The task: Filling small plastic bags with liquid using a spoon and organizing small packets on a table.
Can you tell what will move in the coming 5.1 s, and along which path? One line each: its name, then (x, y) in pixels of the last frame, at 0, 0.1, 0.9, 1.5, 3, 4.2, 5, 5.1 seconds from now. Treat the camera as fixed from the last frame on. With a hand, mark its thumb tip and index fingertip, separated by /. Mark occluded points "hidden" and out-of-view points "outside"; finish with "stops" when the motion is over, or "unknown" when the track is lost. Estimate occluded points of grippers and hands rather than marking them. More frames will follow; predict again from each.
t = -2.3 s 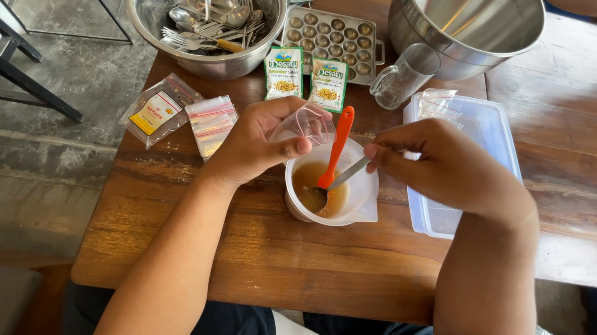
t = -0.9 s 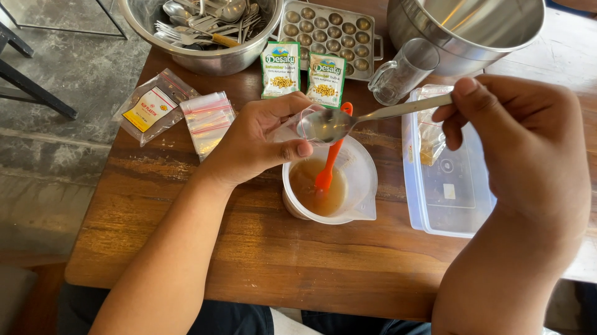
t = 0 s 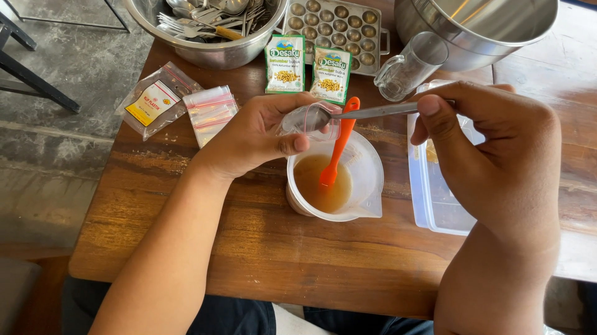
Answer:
metal spoon: (373, 113) (374, 113) (384, 119) (384, 119) (360, 153) (387, 99) (380, 120) (410, 112)
right hand: (425, 94)/(416, 142) (425, 93)/(419, 146) (432, 108)/(429, 136) (431, 111)/(428, 142) (388, 115)/(415, 155) (452, 61)/(430, 107) (427, 101)/(421, 131) (495, 90)/(466, 113)

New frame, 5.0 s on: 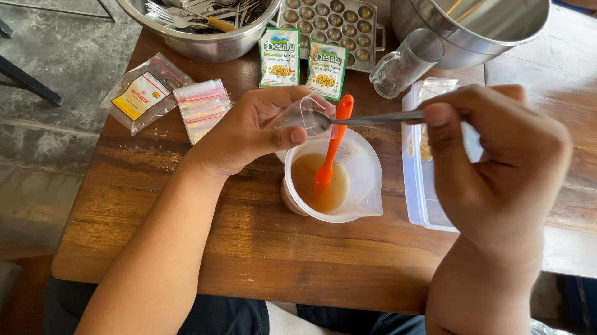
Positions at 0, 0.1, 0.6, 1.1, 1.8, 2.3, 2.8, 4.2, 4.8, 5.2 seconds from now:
metal spoon: (382, 119) (412, 111) (341, 187) (360, 162) (407, 116) (393, 98) (378, 110) (376, 105) (464, 127) (380, 167)
small clear zip bag: (304, 118) (302, 116) (310, 117) (307, 121) (306, 123) (309, 119) (306, 119) (305, 124) (289, 97) (248, 82)
left hand: (303, 135)/(333, 114) (303, 132)/(333, 111) (312, 135)/(335, 122) (308, 137)/(335, 118) (303, 140)/(330, 111) (304, 139)/(327, 113) (305, 135)/(334, 110) (304, 139)/(331, 115) (274, 106)/(313, 96) (225, 63)/(276, 51)
right hand: (431, 101)/(424, 131) (501, 91)/(469, 114) (344, 176)/(353, 186) (381, 132)/(412, 164) (459, 73)/(449, 99) (462, 63)/(440, 95) (429, 90)/(426, 136) (420, 81)/(406, 114) (579, 104)/(548, 141) (414, 145)/(424, 176)

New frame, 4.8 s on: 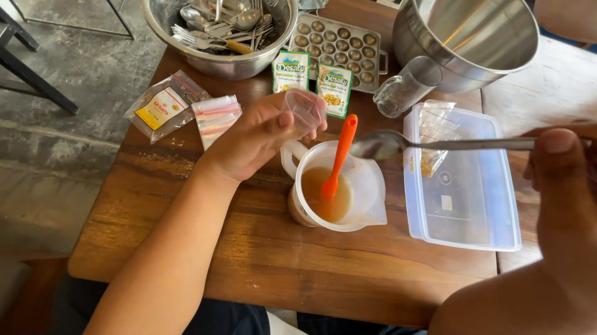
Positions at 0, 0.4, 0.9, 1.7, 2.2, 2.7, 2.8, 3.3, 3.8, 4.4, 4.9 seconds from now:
metal spoon: (459, 145) (382, 179) (354, 179) (354, 178) (357, 167) (387, 142) (398, 137) (403, 120) (378, 128) (381, 140) (376, 141)
small clear zip bag: (302, 114) (265, 100) (294, 114) (303, 113) (305, 117) (314, 138) (313, 138) (312, 138) (315, 135) (314, 139) (311, 130)
left hand: (289, 121)/(323, 114) (247, 83)/(291, 73) (284, 113)/(316, 103) (301, 123)/(324, 104) (305, 129)/(325, 109) (315, 152)/(333, 131) (316, 154)/(334, 132) (317, 155)/(332, 122) (320, 147)/(344, 124) (311, 148)/(338, 132) (311, 142)/(333, 131)
right hand: (559, 127)/(534, 160) (414, 160)/(422, 188) (368, 159)/(401, 191) (370, 159)/(392, 190) (380, 140)/(378, 160) (424, 107)/(426, 136) (440, 99)/(437, 127) (467, 87)/(450, 117) (427, 107)/(434, 160) (425, 127)/(423, 157) (419, 132)/(415, 155)

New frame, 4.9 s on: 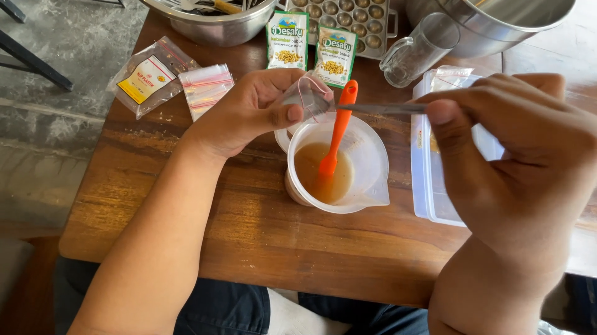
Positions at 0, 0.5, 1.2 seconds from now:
metal spoon: (378, 109) (375, 106) (438, 112)
right hand: (431, 96)/(425, 126) (427, 87)/(434, 136) (516, 72)/(497, 92)

